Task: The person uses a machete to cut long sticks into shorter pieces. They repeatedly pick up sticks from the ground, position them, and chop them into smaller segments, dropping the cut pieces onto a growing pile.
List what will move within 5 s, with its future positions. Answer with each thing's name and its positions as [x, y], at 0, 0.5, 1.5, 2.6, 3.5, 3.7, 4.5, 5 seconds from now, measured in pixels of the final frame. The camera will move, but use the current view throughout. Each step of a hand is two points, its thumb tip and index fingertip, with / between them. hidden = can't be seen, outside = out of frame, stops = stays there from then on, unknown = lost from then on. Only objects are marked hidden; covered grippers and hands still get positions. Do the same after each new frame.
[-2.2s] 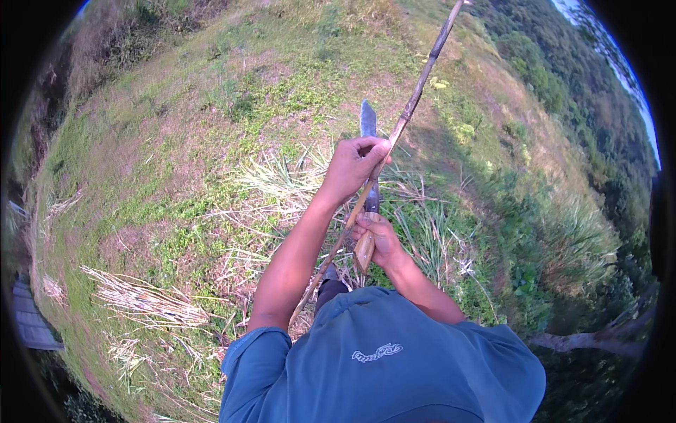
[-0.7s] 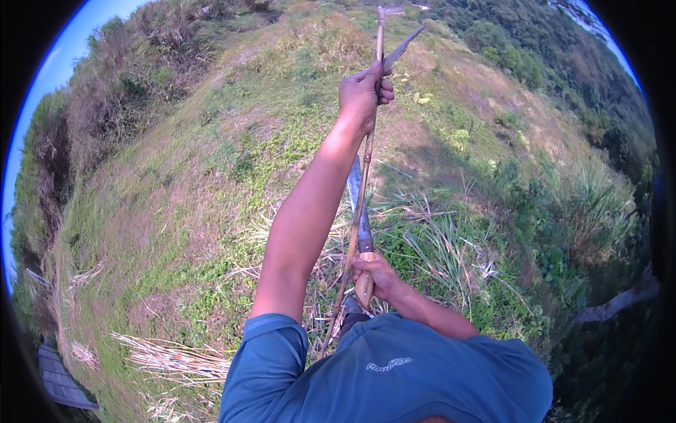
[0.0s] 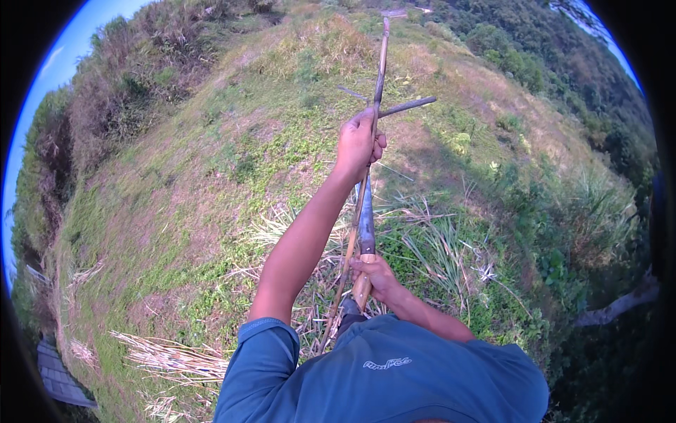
machete with wooden handle: [365, 222] [440, 121] [380, 174] [441, 143] [421, 145] [394, 185] [398, 185] [410, 179]
long dry cane stick: [363, 185] [364, 233] [358, 259] [387, 267] [381, 259] [383, 258] [359, 327] [329, 279]
left hand: [369, 109]/[384, 120] [363, 223]/[377, 230] [368, 250]/[363, 241] [390, 261]/[395, 267] [384, 262]/[378, 250] [385, 263]/[381, 251] [347, 350]/[342, 353] [322, 307]/[323, 309]
right hand: [352, 257]/[353, 260] [452, 195]/[457, 191] [446, 210]/[444, 203] [471, 188]/[472, 181] [460, 186]/[462, 179] [449, 206]/[451, 199] [413, 220]/[413, 217] [425, 232]/[425, 227]

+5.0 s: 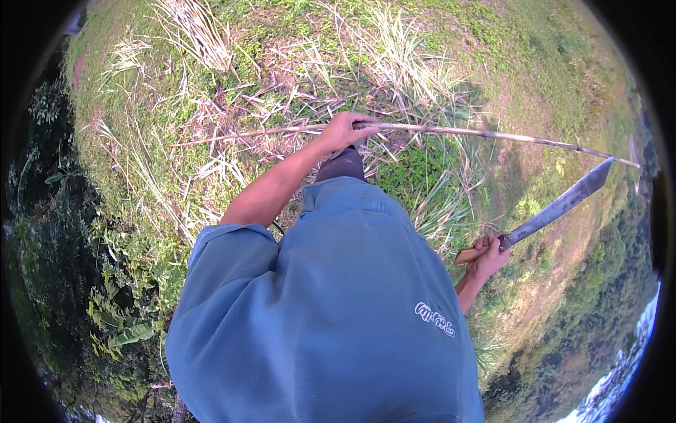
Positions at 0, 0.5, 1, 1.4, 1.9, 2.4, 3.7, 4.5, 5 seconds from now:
machete with wooden handle: [545, 217] [543, 244] [558, 224] [563, 230] [643, 285] [598, 201] outside [435, 48] [361, 53]
long dry cane stick: [412, 128] [437, 170] [396, 175] [404, 177] [463, 212] [445, 127] [192, 5] hidden hidden
left hand: [375, 132]/[370, 131] [418, 163]/[411, 169] [443, 188]/[436, 188] [422, 168]/[411, 173] [275, 175]/[265, 175] [357, 155]/[348, 156] [192, 97]/[198, 108] [147, 16]/[129, 25] [229, 177]/[231, 179]
right hand: [494, 236]/[498, 235] [498, 228]/[501, 226] [523, 198]/[519, 197] [532, 203]/[528, 200] [635, 267]/[634, 259] [560, 184]/[555, 193] outside [393, 87]/[397, 91] [348, 94]/[354, 95]

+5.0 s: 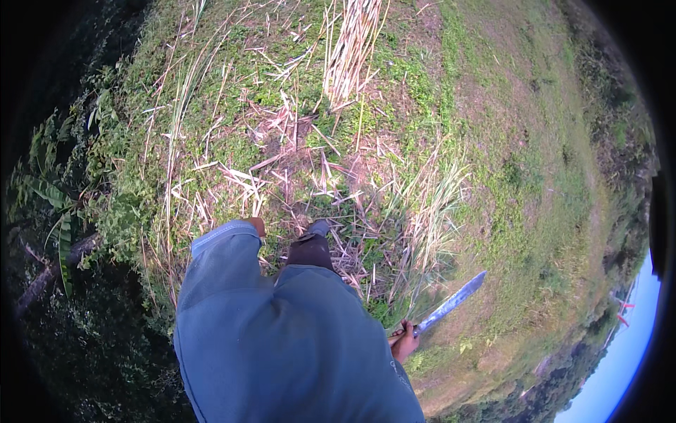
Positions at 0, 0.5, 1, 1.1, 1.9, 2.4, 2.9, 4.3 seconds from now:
machete with wooden handle: [441, 311] [333, 288] [313, 299] [309, 301] [250, 269] [202, 225] [316, 279] [204, 226]
green leafy cane top: [182, 95] [182, 95] [182, 95] [182, 95] [191, 196] [196, 191] [325, 257] hidden
left hand: [266, 232]/[264, 231] [206, 311]/[208, 312] [205, 320]/[207, 319] [193, 302]/[197, 301] [185, 215]/[186, 217] [194, 263]/[196, 269] [262, 352]/[263, 348] [181, 268]/[181, 269]
right hand: [410, 324]/[411, 325] [338, 312]/[340, 312] [329, 327]/[330, 329] [317, 320]/[318, 322] [242, 292]/[249, 291] [200, 264]/[207, 262] [284, 314]/[290, 317] [206, 257]/[209, 255]

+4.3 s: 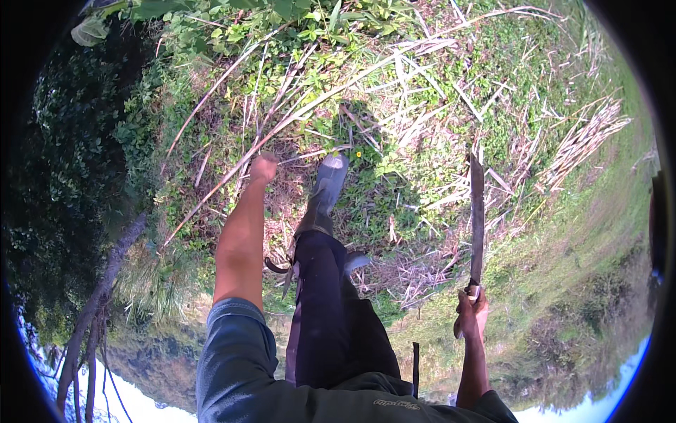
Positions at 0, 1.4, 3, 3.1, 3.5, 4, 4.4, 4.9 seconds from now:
machete with wooden handle: [476, 238] [583, 358] hidden hidden [533, 373] [491, 342] [524, 379] [513, 370]
long cane stick with dry sheaths: [296, 114] [468, 390] outside [551, 421] [574, 401] [563, 413] [561, 414] [547, 408]
left hand: [272, 159]/[266, 156] outside outside outside/[554, 419] [580, 414]/[574, 404] outside/[563, 417] outside outside
right hand: [461, 294]/[466, 294] [563, 362]/[565, 352] unknown

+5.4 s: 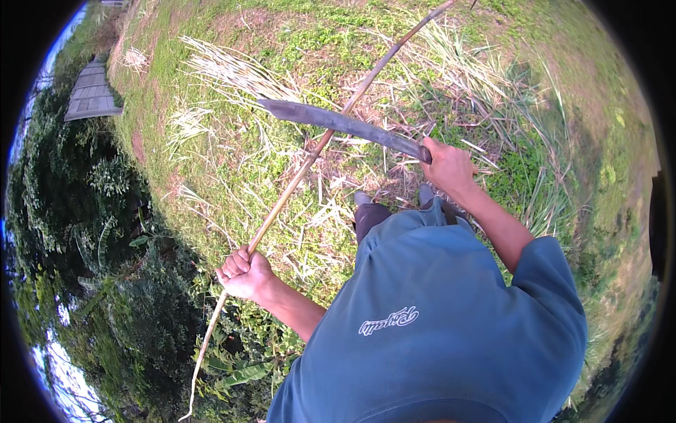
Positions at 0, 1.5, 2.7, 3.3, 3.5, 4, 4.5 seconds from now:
machete with wooden handle: [357, 128] [449, 32] [385, 7] outside [395, 104] [374, 137] [398, 92]
long cane stick with dry sheaths: [290, 188] [304, 161] [361, 154] [381, 152] [374, 141] [363, 155] [373, 139]
left hand: [216, 270]/[231, 279] [243, 289]/[257, 294] [345, 204]/[358, 214] [353, 219]/[356, 223] [349, 224]/[358, 229] [347, 220]/[354, 233] [347, 221]/[350, 242]
right hand: [426, 156]/[430, 147] [440, 62]/[442, 62] [418, 74]/[431, 78] [486, 57]/[494, 53] [470, 88]/[472, 82] [447, 125]/[447, 119] [469, 89]/[475, 81]

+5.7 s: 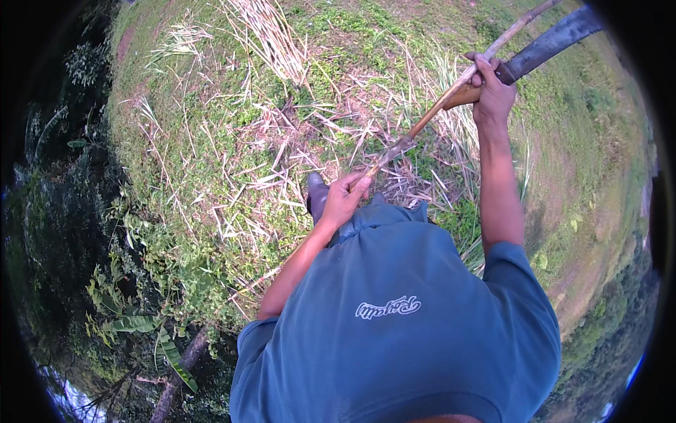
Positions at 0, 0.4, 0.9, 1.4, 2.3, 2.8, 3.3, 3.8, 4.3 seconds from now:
machete with wooden handle: [533, 55] [505, 39] [573, 37] [520, 35] outside [434, 47] [444, 71] [360, 120] [331, 162]
long cane stick with dry sheaths: [401, 145] [386, 134] [382, 174] [372, 132] [365, 148] [342, 168] [271, 201] [276, 184] [284, 173]
left hand: [367, 177]/[371, 181] [368, 136]/[374, 136] [303, 240]/[305, 245] [316, 201]/[310, 207] [309, 243]/[307, 248] [337, 184]/[333, 177] [207, 263]/[191, 273] [272, 193]/[258, 194] [295, 174]/[274, 184]
right hand: [480, 56]/[488, 68] [465, 47]/[474, 56] [547, 30]/[536, 23] [492, 64]/[495, 71] outside [409, 89]/[418, 93] [421, 86]/[419, 86] [397, 164]/[405, 163] [387, 191]/[391, 182]

